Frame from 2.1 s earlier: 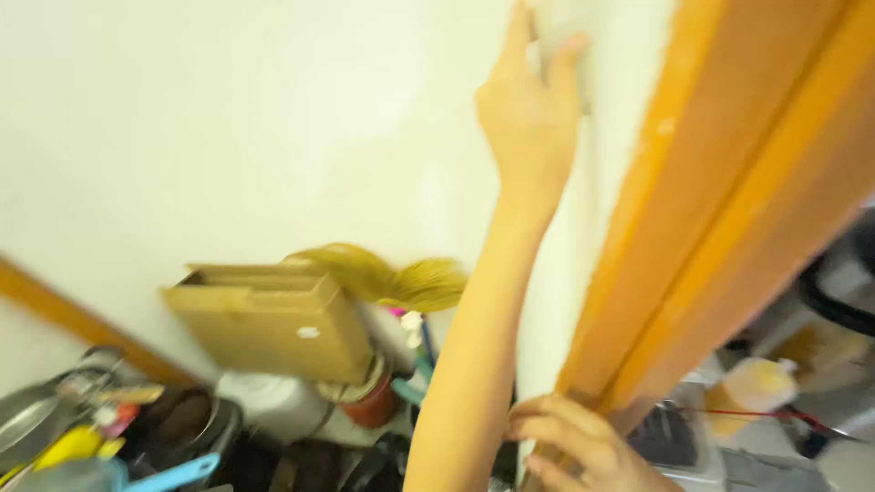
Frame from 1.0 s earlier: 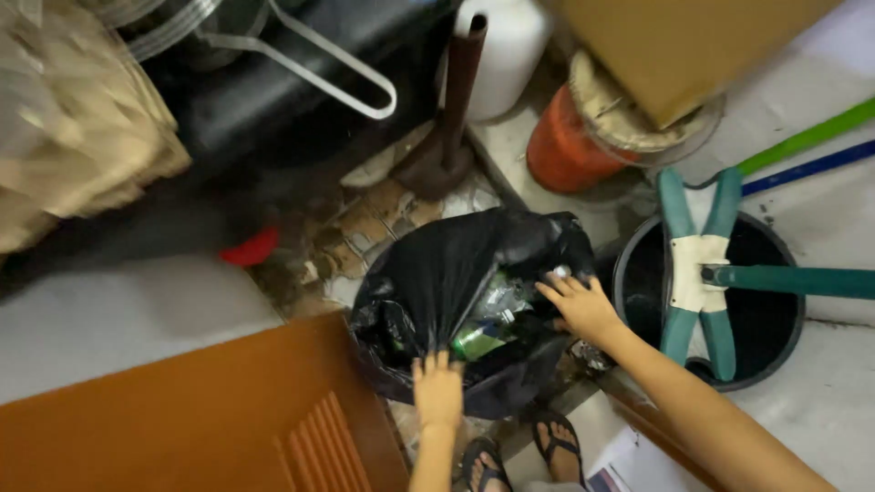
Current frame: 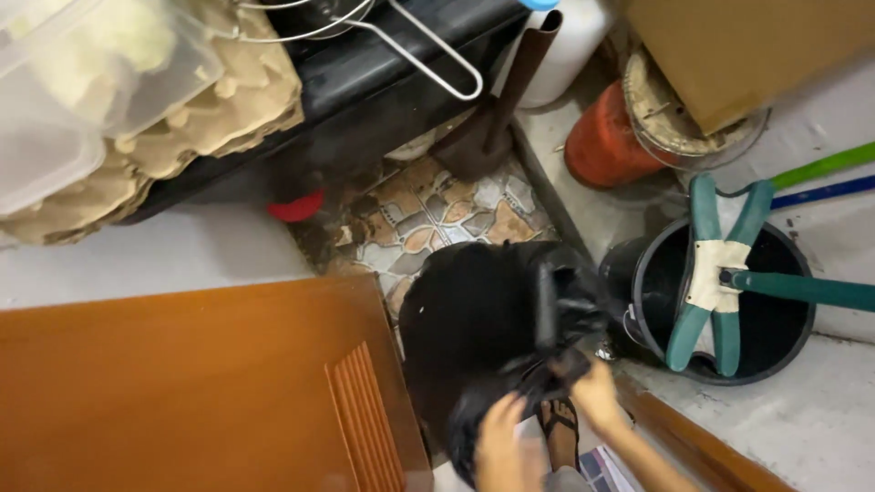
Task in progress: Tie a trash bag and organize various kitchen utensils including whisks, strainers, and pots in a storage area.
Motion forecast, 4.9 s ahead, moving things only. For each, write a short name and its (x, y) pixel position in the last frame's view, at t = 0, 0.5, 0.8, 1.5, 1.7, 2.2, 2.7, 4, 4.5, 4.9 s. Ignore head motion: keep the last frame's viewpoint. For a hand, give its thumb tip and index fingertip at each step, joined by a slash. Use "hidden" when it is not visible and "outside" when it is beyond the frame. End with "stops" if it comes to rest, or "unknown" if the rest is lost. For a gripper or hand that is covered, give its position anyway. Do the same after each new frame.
black trash bag: (495, 342) (499, 331) (502, 333) (493, 328) (482, 323) (468, 341) (478, 339) (474, 340) (473, 321) (473, 324)
left hand: (523, 438)/(517, 400) (469, 463)/(471, 441) (533, 490)/(532, 489) (448, 446)/(441, 432) (462, 425)/(456, 406) (483, 426)/(492, 397) (508, 463)/(523, 439) (499, 458)/(487, 448) (516, 391)/(533, 348) (507, 411)/(500, 393)
right hand: (554, 365)/(559, 364) (576, 340)/(581, 324) (581, 332)/(581, 318) (588, 334)/(587, 347) (548, 368)/(564, 382) (531, 434)/(516, 423) (545, 342)/(542, 340) (508, 420)/(494, 430) (536, 383)/(527, 367) (519, 420)/(511, 413)

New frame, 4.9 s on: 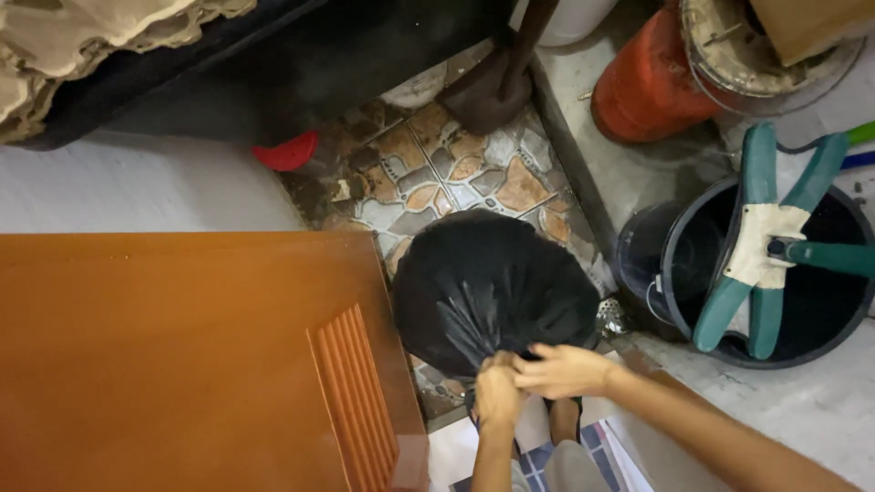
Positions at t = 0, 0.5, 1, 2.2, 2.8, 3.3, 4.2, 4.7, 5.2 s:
black trash bag: (492, 294) (482, 309) (492, 314) outside outside outside outside outside outside
left hand: (520, 383)/(515, 364) (489, 402)/(516, 398) (528, 414)/(538, 422) outside outside unknown
right hand: (538, 393)/(529, 385) (531, 395)/(523, 422) (518, 375)/(528, 376) outside outside outside outside outside outside

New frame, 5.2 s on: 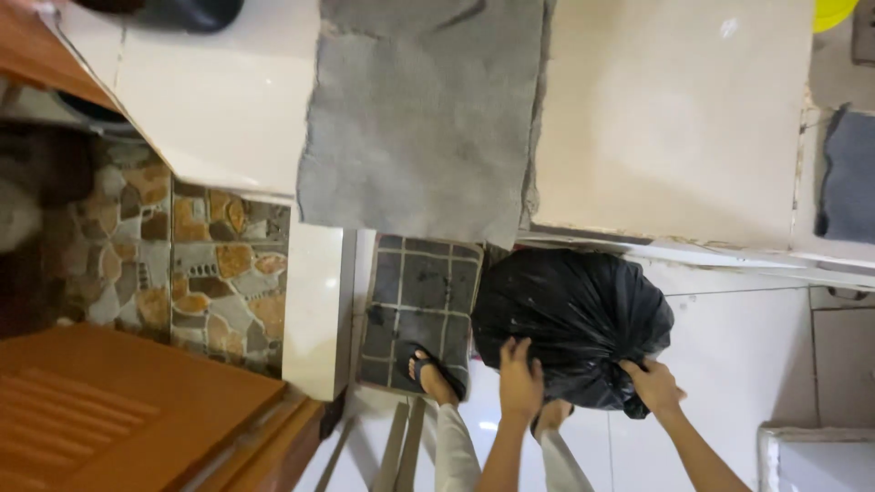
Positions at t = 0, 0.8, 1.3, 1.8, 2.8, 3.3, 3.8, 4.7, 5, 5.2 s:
black trash bag: (571, 325) (568, 306) hidden hidden hidden hidden hidden hidden hidden hidden
left hand: (533, 359)/(525, 337) (348, 367)/(339, 354) (101, 277)/(66, 245) outside (12, 6)/outside unknown
right hand: (619, 359)/(629, 368) (518, 339)/(525, 321) (172, 220)/(166, 205) outside outside outside outside outside outside outside

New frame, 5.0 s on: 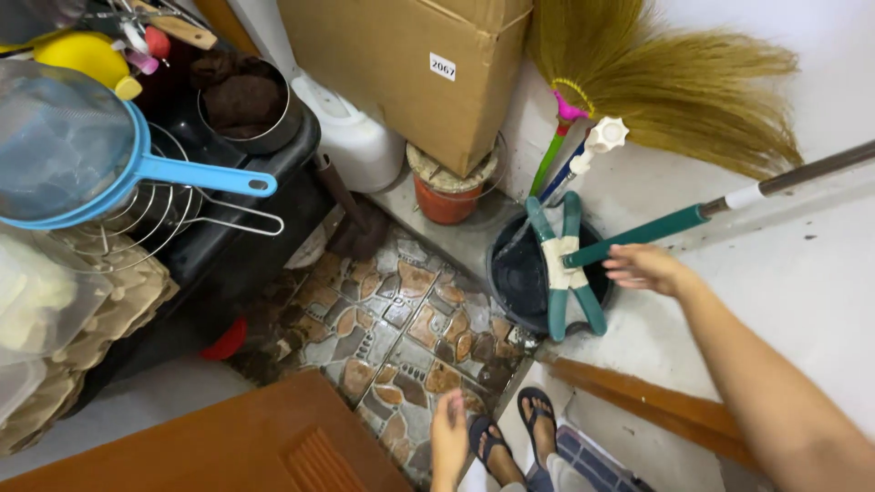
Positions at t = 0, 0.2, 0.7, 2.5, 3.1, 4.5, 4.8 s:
white faucet knob: (610, 133) (610, 133) (610, 133) hidden hidden (638, 166) (672, 171)
left hand: (459, 408)/(457, 392) (491, 329)/(493, 315) (525, 231)/(526, 219) (265, 426)/(249, 400) (231, 453)/(217, 434) unknown
right hand: (616, 248)/(609, 255) (582, 234)/(570, 235) (535, 186)/(532, 191) unknown

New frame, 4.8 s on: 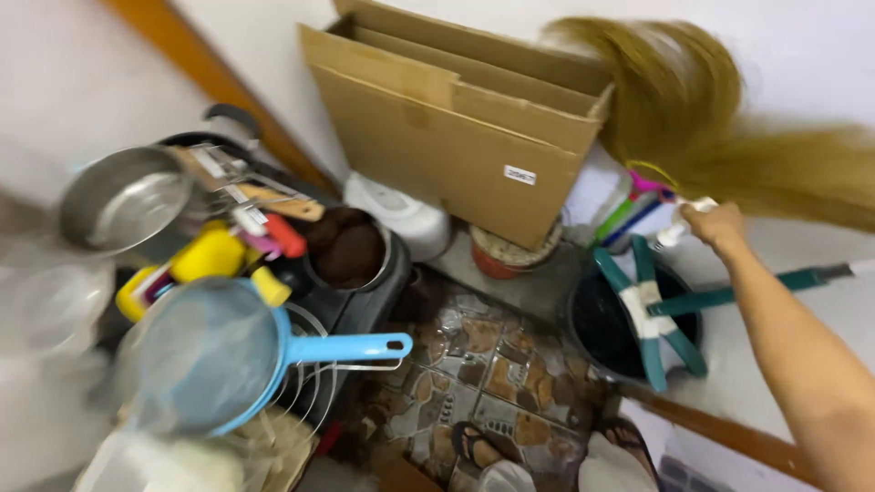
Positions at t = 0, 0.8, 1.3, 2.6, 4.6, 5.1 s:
white faucet knob: (701, 208) (636, 231) stops
right hand: (680, 200)/(704, 214) (648, 396)/(647, 366) (390, 455)/(388, 449) outside (542, 395)/(537, 390) (577, 378)/(581, 388)

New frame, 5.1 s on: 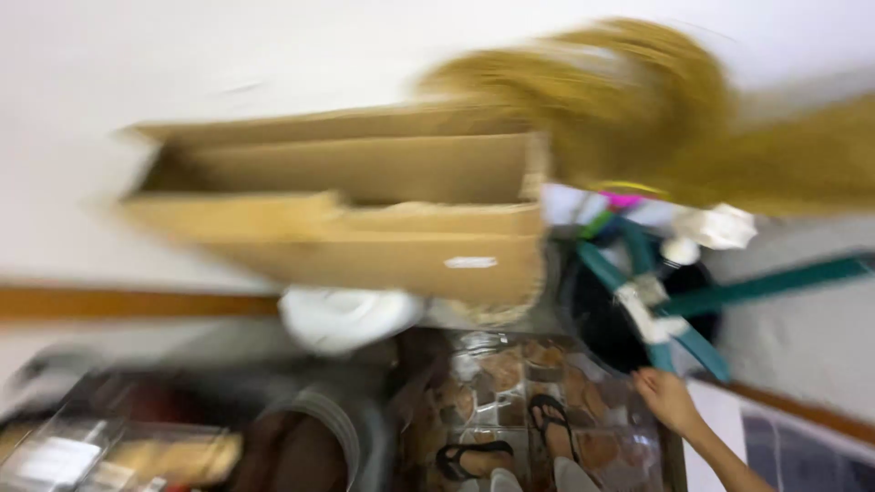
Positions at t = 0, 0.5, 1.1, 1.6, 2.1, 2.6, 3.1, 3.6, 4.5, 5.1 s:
empty steel pot: outside outside outside outside (331, 126) outside outside outside (421, 378) (366, 374)
steel pot with brown cloth inside: (294, 427) (294, 427) (294, 427) (294, 427) (294, 427) (352, 377) (388, 346) (524, 238) (442, 349) (379, 355)
right hand: (633, 380)/(641, 389) (369, 475)/(370, 478) outside (7, 475)/outside (404, 140)/(386, 128) (282, 389)/(253, 346) (412, 333)/(403, 320) (581, 230)/(576, 227) (510, 311)/(507, 314) (401, 374)/(392, 342)

